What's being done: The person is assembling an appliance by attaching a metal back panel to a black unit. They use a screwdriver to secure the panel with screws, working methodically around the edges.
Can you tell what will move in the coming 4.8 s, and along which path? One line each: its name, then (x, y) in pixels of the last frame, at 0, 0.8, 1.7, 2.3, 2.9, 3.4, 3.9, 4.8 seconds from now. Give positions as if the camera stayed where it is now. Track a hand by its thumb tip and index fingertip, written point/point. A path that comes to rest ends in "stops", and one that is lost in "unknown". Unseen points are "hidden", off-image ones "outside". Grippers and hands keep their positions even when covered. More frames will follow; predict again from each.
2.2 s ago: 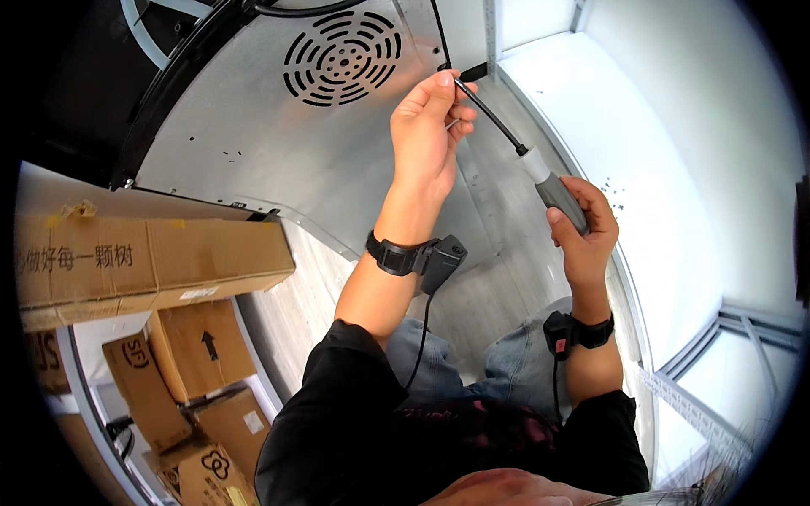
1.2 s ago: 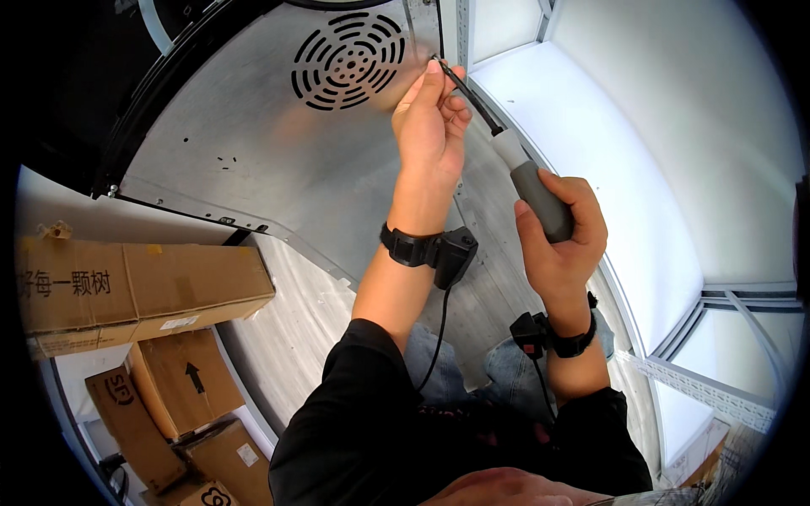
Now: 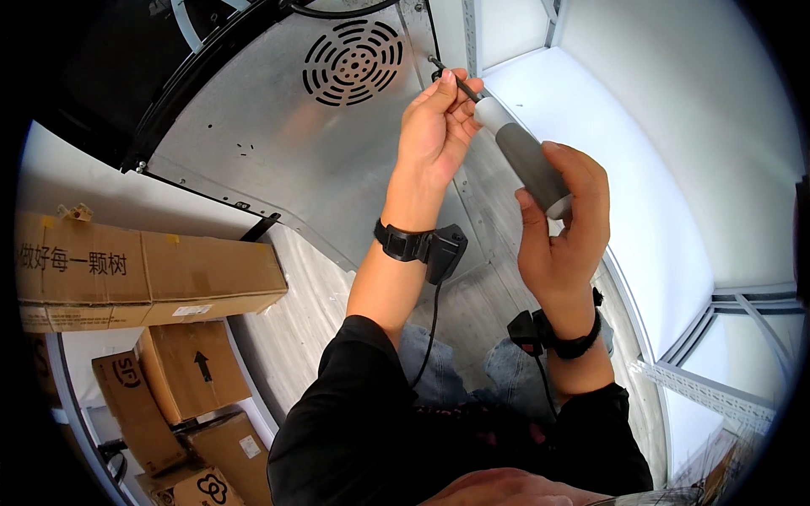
gray and white screwdriver: (492, 115) (493, 117) (494, 119) (492, 114) (488, 121) (542, 149) (644, 190) (587, 175)
left hand: (443, 73)/(462, 76) (452, 72)/(475, 82) (453, 78)/(473, 80) (450, 78)/(469, 82) (453, 80)/(468, 93) (512, 107)/(514, 125) (583, 186)/(581, 181) (517, 133)/(524, 135)
right hand: (525, 191)/(546, 144) (512, 195)/(551, 145) (514, 186)/(555, 143) (524, 176)/(571, 134) (535, 173)/(538, 155) (558, 182)/(574, 167) (641, 208)/(648, 206) (600, 203)/(603, 186)

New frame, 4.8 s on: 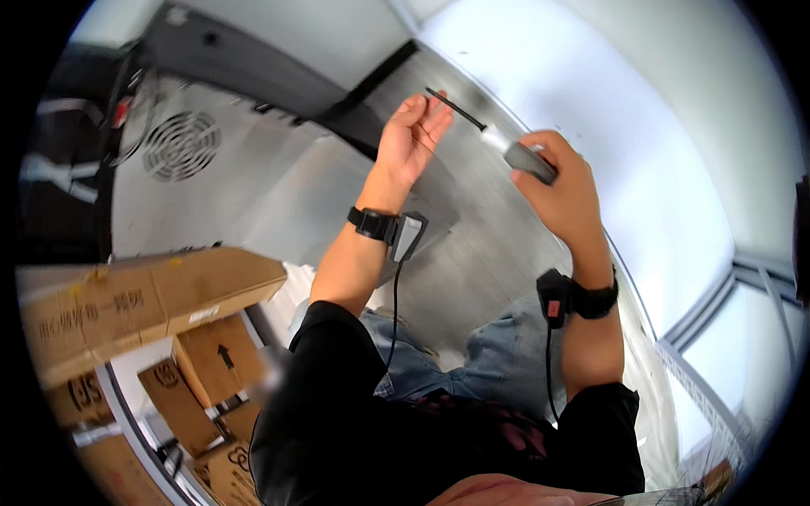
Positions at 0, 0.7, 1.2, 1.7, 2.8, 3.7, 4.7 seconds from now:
gray and white screwdriver: (497, 139) (386, 189) (312, 190) (319, 183) (330, 167) stops
small metal screw: hidden (330, 135) (332, 91) (331, 87) (275, 123) stops
left hand: (420, 100)/(428, 99) (300, 149)/(304, 146) (296, 115)/(303, 111) (297, 113)/(306, 109) (305, 120)/(318, 116) stops
right hand: (520, 174)/(527, 149) (414, 224)/(412, 193) (355, 242)/(332, 211) (352, 230)/(339, 202) (349, 225)/(339, 185) (347, 226)/(352, 191) (336, 231)/(366, 196)

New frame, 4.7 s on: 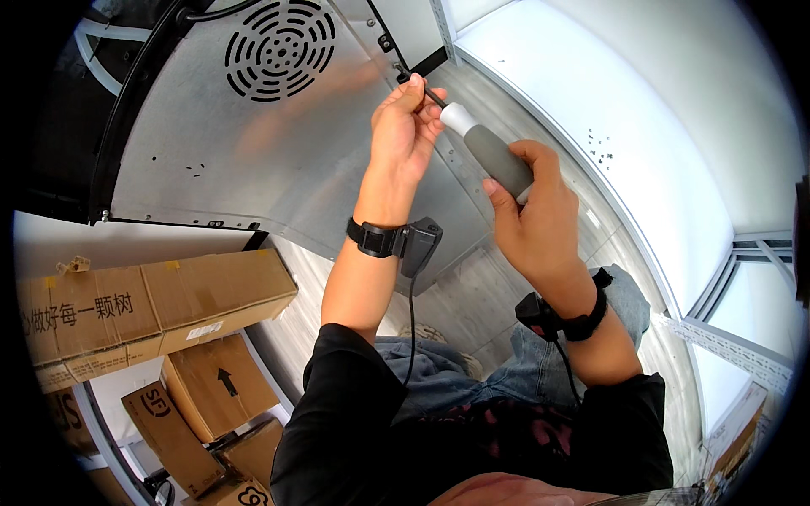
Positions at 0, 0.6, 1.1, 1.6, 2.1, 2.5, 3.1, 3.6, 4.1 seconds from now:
gray and white screwdriver: (458, 120) (455, 118) (453, 124) (468, 129) (647, 89) (630, 175) (630, 190) (626, 188) (584, 170)
left hand: (411, 79)/(426, 79) (415, 73)/(425, 82) (417, 77)/(424, 83) (428, 78)/(428, 97) (579, 79)/(580, 87) (569, 131)/(566, 125) (568, 129)/(566, 128) (573, 132)/(571, 132) unknown
right hand: (483, 180)/(517, 146) (488, 170)/(511, 172) (474, 188)/(499, 165) (496, 177)/(504, 177) (667, 123)/(660, 114) (633, 195)/(630, 189) (633, 210)/(631, 202) (629, 208)/(628, 201) (598, 193)/(594, 175)

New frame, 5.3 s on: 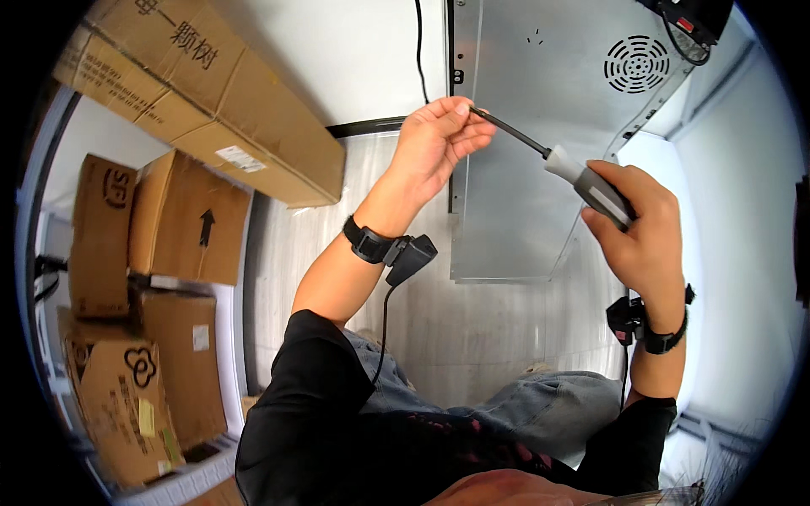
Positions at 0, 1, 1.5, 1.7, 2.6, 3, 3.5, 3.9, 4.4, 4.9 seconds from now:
gray and white screwdriver: (564, 164) (485, 155) (493, 148) (492, 145) (497, 141) (484, 144) (489, 152) (556, 158) (669, 217) (655, 287)
small metal screw: (471, 109) (483, 63) (427, 59) (417, 58) (422, 61) (425, 61) (422, 66) hidden hidden hidden
left hand: (461, 102)/(473, 106) (467, 68)/(482, 74) (474, 81)/(498, 86) (478, 78)/(496, 88) (483, 78)/(498, 97) (482, 80)/(487, 107) (484, 85)/(483, 111) (527, 95)/(528, 126) (662, 180)/(656, 192) (629, 212)/(627, 206)
right hand: (597, 210)/(599, 172) (478, 216)/(506, 190) (473, 208)/(512, 180) (464, 226)/(511, 176) (491, 213)/(529, 190) (460, 220)/(511, 183) (483, 219)/(512, 194) (591, 215)/(593, 189) (673, 238)/(666, 236) (655, 296)/(648, 295)

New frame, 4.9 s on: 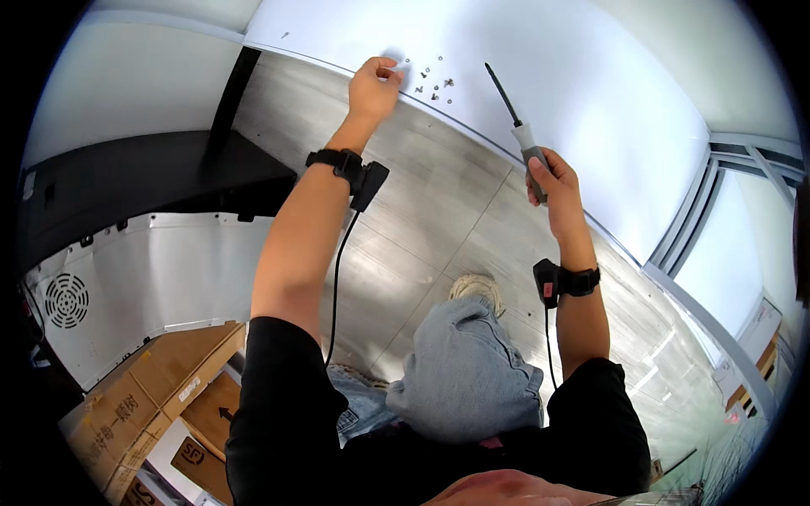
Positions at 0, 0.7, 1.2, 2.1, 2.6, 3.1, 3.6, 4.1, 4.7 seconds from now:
gray and white screwdriver: (524, 138) (477, 154) (322, 204) (169, 368) (185, 369) (179, 370) stops
small metal screw: hidden (410, 93) (231, 204) (159, 339) (141, 325) (140, 325) (137, 353) stops
left hand: (398, 73)/(392, 67) (381, 83)/(391, 84) (225, 206)/(225, 205) (159, 340)/(159, 338) (143, 330)/(145, 322) (142, 330)/(144, 321) (145, 342)/(150, 340) (143, 351)/(151, 351) (145, 349)/(153, 348)
right hand: (531, 157)/(525, 155) (491, 178)/(487, 152) (346, 224)/(328, 193) (185, 378)/(156, 369) (213, 390)/(190, 376) (205, 392)/(185, 376) (200, 400)/(190, 374) (198, 396)/(191, 378) (195, 393)/(195, 373)

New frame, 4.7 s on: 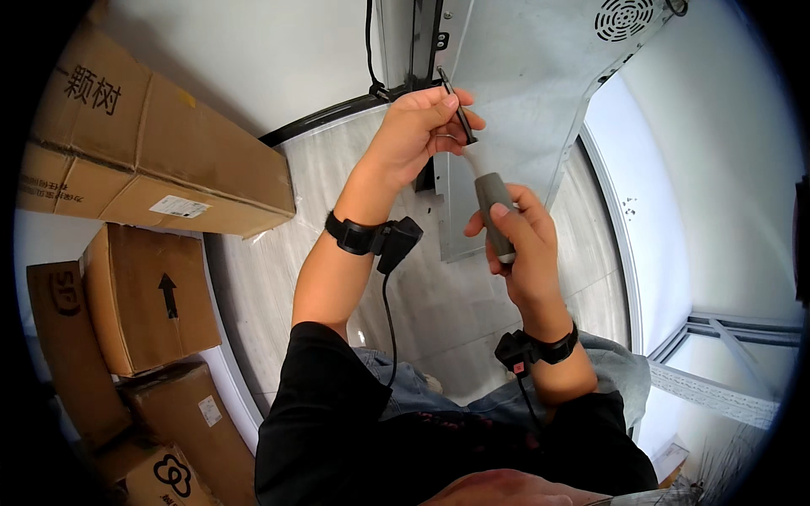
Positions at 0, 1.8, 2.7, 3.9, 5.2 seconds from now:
gray and white screwdriver: (480, 159) (476, 164) (659, 222) (614, 220) (587, 222)
small metal screw: hidden hidden hidden (589, 179) (540, 197)
left hand: (460, 88)/(469, 105) (466, 95)/(452, 119) (645, 194)/(641, 196) (587, 170)/(587, 168) (537, 192)/(541, 193)
right hand: (490, 209)/(490, 193) (486, 226)/(472, 229) (660, 237)/(655, 235) (619, 235)/(617, 228) (597, 238)/(601, 221)

